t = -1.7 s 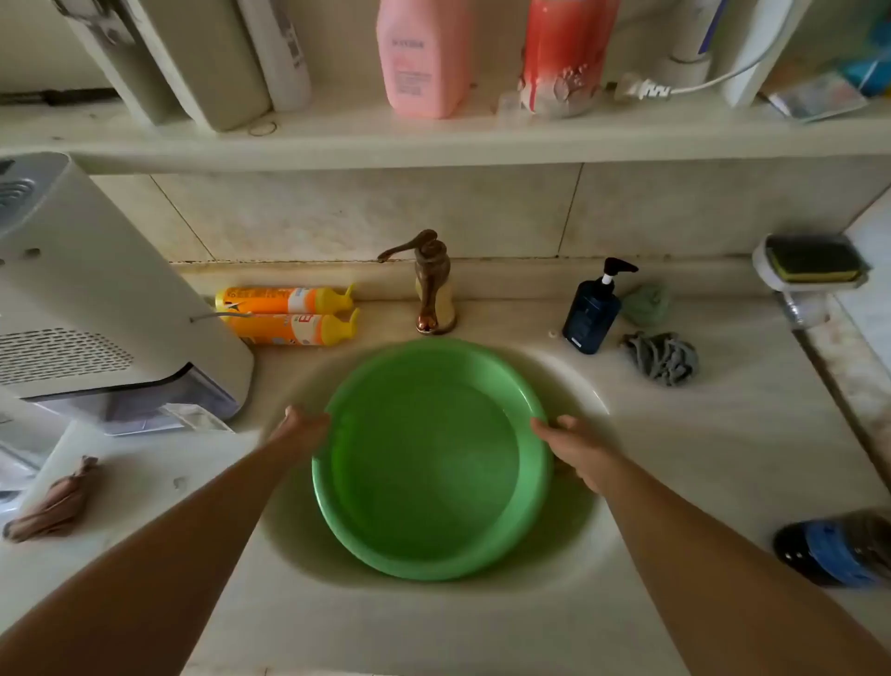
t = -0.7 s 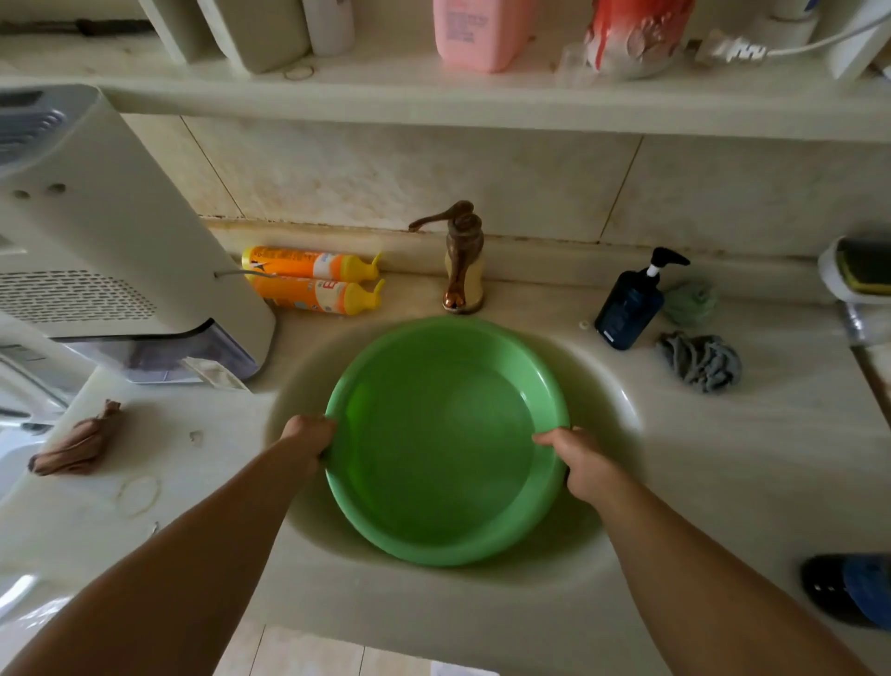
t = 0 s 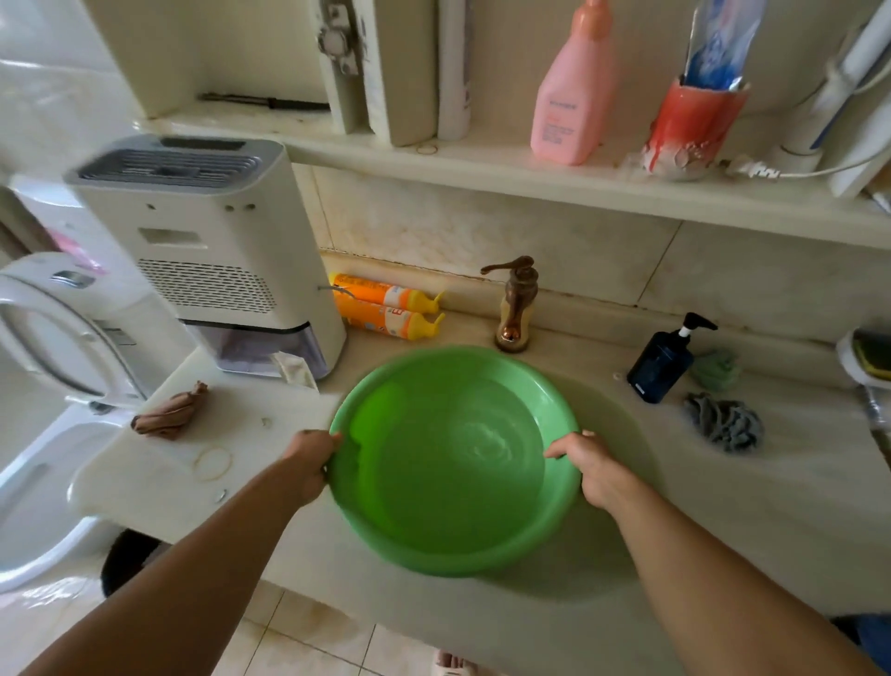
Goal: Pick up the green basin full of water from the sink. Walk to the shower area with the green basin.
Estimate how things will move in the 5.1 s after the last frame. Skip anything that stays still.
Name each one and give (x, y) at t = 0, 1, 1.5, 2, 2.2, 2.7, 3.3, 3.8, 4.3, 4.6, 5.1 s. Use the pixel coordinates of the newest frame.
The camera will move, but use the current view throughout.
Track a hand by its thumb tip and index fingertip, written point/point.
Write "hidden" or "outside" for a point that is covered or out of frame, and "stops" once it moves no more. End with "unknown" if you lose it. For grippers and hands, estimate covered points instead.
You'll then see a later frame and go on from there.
green plastic basin: (454, 460) (28, 642) outside outside outside outside outside outside outside outside outside
left hand: (343, 443)/(346, 443) outside outside outside outside outside unknown
right hand: (544, 459)/(564, 440) (187, 534)/(185, 504) outside outside outside outside outside outside outside outside outside

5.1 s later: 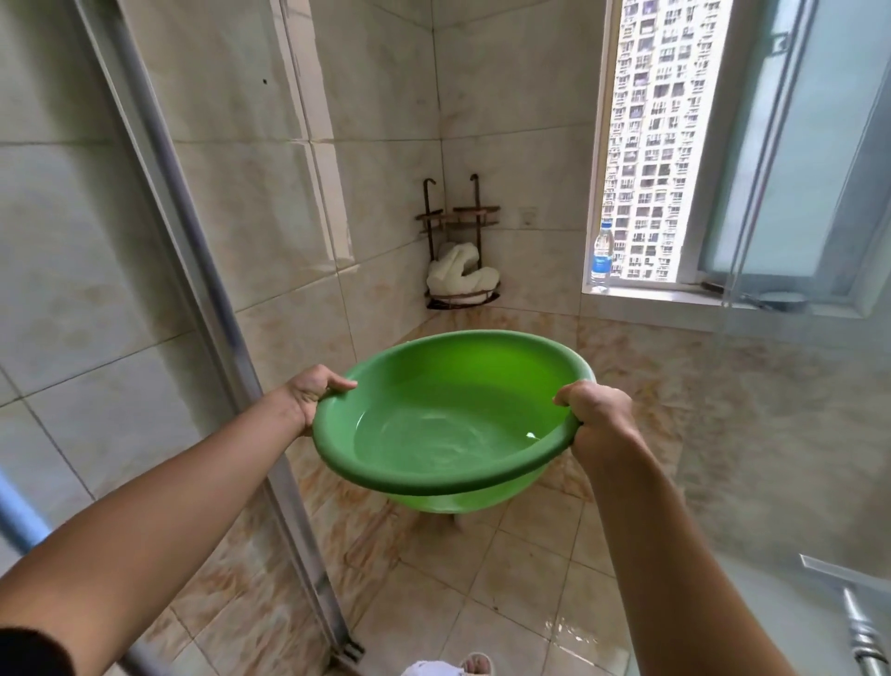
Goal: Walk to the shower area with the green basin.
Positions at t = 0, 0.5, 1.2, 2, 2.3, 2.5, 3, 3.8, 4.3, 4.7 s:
green plastic basin: (454, 418) (448, 392) (481, 308) (589, 287) (634, 279) (660, 274) (717, 277) (797, 320) (829, 367) (825, 414)
left hand: (350, 391)/(365, 400) (372, 372)/(380, 372) (429, 293)/(436, 291) (538, 269)/(548, 270) (585, 257)/(597, 258) (619, 250)/(629, 246) (690, 247)/(701, 248) (771, 280)/(782, 281) (797, 333)/(800, 327) (789, 380)/(796, 377)
right hand: (551, 401)/(557, 392) (516, 377)/(520, 371) (533, 295)/(537, 299) (648, 271)/(641, 274) (698, 268)/(693, 268) (725, 264)/(729, 268) (788, 279)/(784, 281) (881, 336)/outside outside outside

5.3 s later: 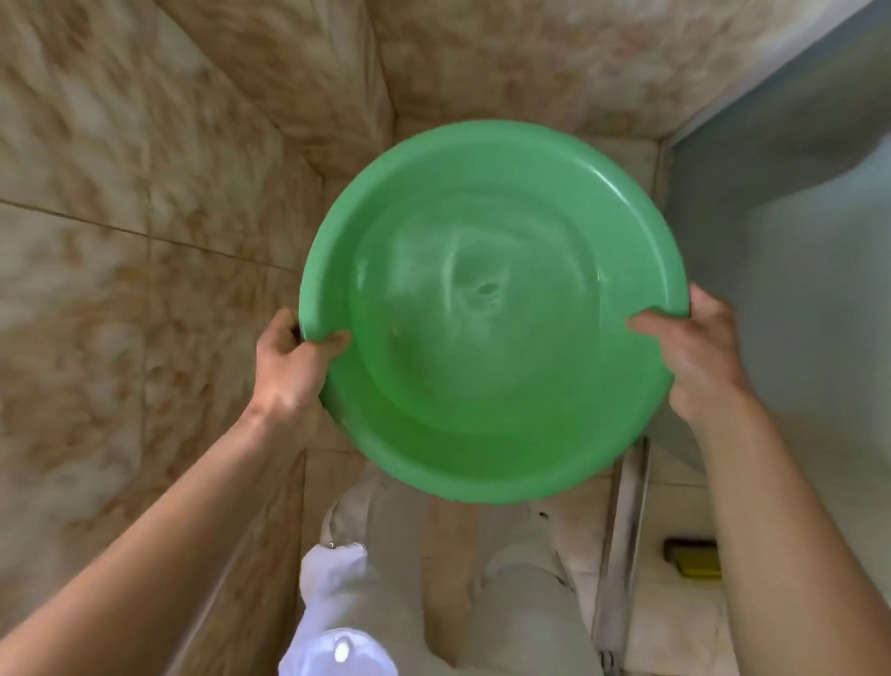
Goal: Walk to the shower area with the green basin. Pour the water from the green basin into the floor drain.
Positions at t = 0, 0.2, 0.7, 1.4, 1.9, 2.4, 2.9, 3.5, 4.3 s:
green plastic basin: (493, 311) (479, 306) (482, 322) (469, 332) (468, 351) (466, 349) (465, 348) (470, 357) (467, 357)
left hand: (350, 340)/(331, 325) (360, 335)/(348, 323) (398, 336)/(389, 330) (405, 343)/(398, 339) (409, 354)/(404, 351) stops
right hand: (622, 328)/(625, 294) (584, 336)/(586, 307) (553, 352)/(553, 328) (524, 353)/(526, 344) (518, 362)/(523, 357) stops

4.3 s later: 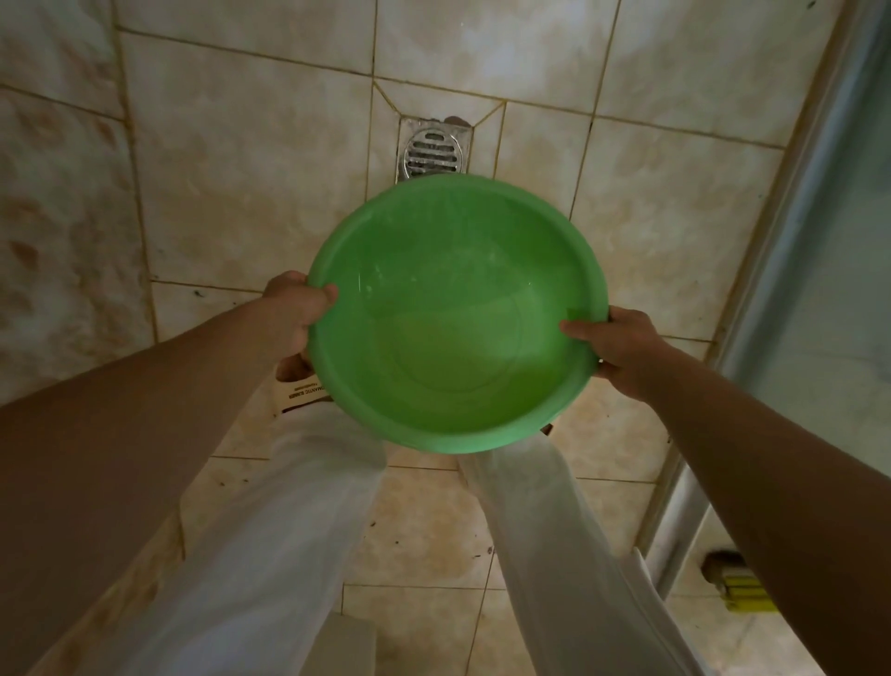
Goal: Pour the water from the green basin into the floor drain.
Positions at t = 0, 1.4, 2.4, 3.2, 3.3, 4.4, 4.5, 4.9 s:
green plastic basin: (457, 314) (460, 291) (478, 287) (477, 266) (471, 263) (430, 177) (429, 176) (510, 7)
left hand: (338, 292)/(325, 290) (317, 306)/(319, 309) (377, 365)/(378, 353) (377, 347)/(378, 335) (365, 336)/(365, 325) (285, 183)/(290, 184) (284, 182)/(293, 184) (318, 248)/(332, 254)
right hand: (560, 329)/(569, 319) (584, 297)/(590, 311) (579, 324)/(558, 336) (604, 282)/(570, 303) (600, 271)/(561, 294) (571, 71)/(517, 108) (562, 71)/(511, 111) outside/(612, 20)

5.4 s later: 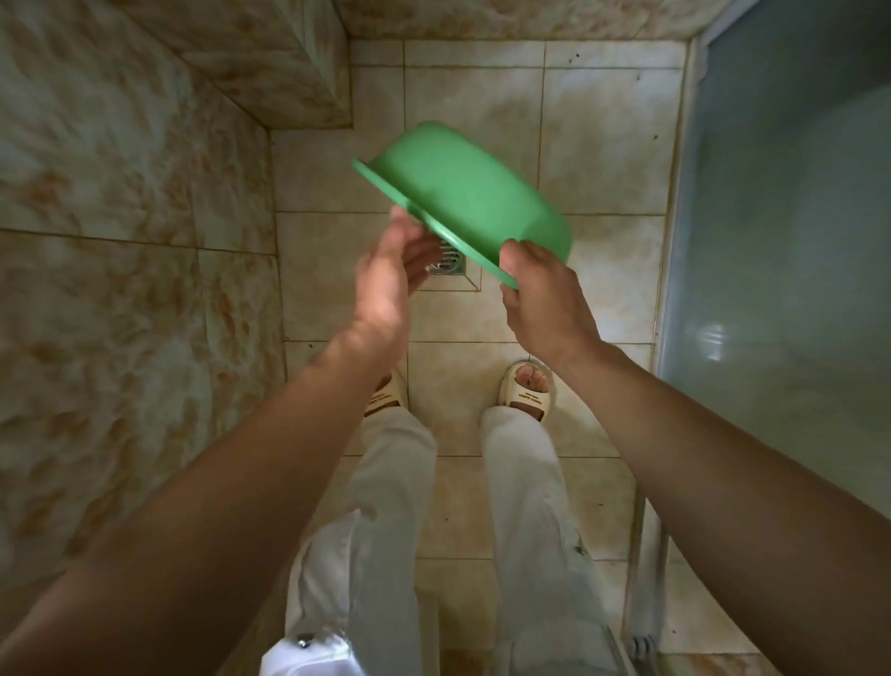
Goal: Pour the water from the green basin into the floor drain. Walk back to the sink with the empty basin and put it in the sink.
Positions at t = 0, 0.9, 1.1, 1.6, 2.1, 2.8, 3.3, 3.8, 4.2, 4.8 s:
green plastic basin: (466, 199) hidden hidden hidden hidden hidden outside outside outside outside

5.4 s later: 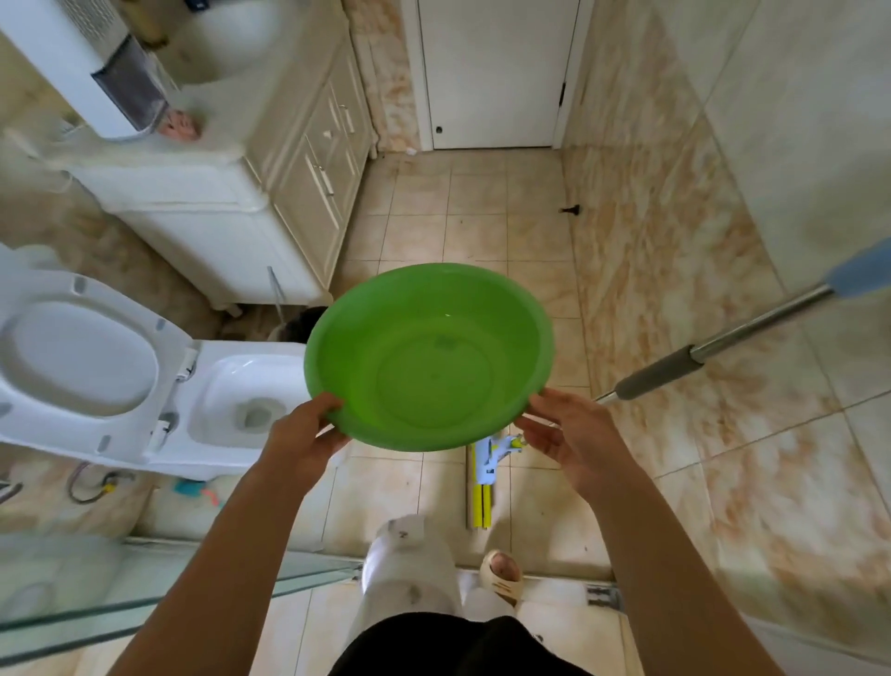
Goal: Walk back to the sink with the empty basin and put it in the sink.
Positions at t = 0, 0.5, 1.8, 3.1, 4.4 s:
green plastic basin: (429, 357) (443, 306) (329, 131) outside outside
left hand: (341, 405)/(340, 399) (359, 336)/(357, 334) (278, 168)/(282, 176) (323, 34)/(325, 41) outside
right hand: (530, 396)/(527, 390) (521, 357)/(527, 347) (379, 135)/(387, 137) (401, 0)/(409, 7) outside

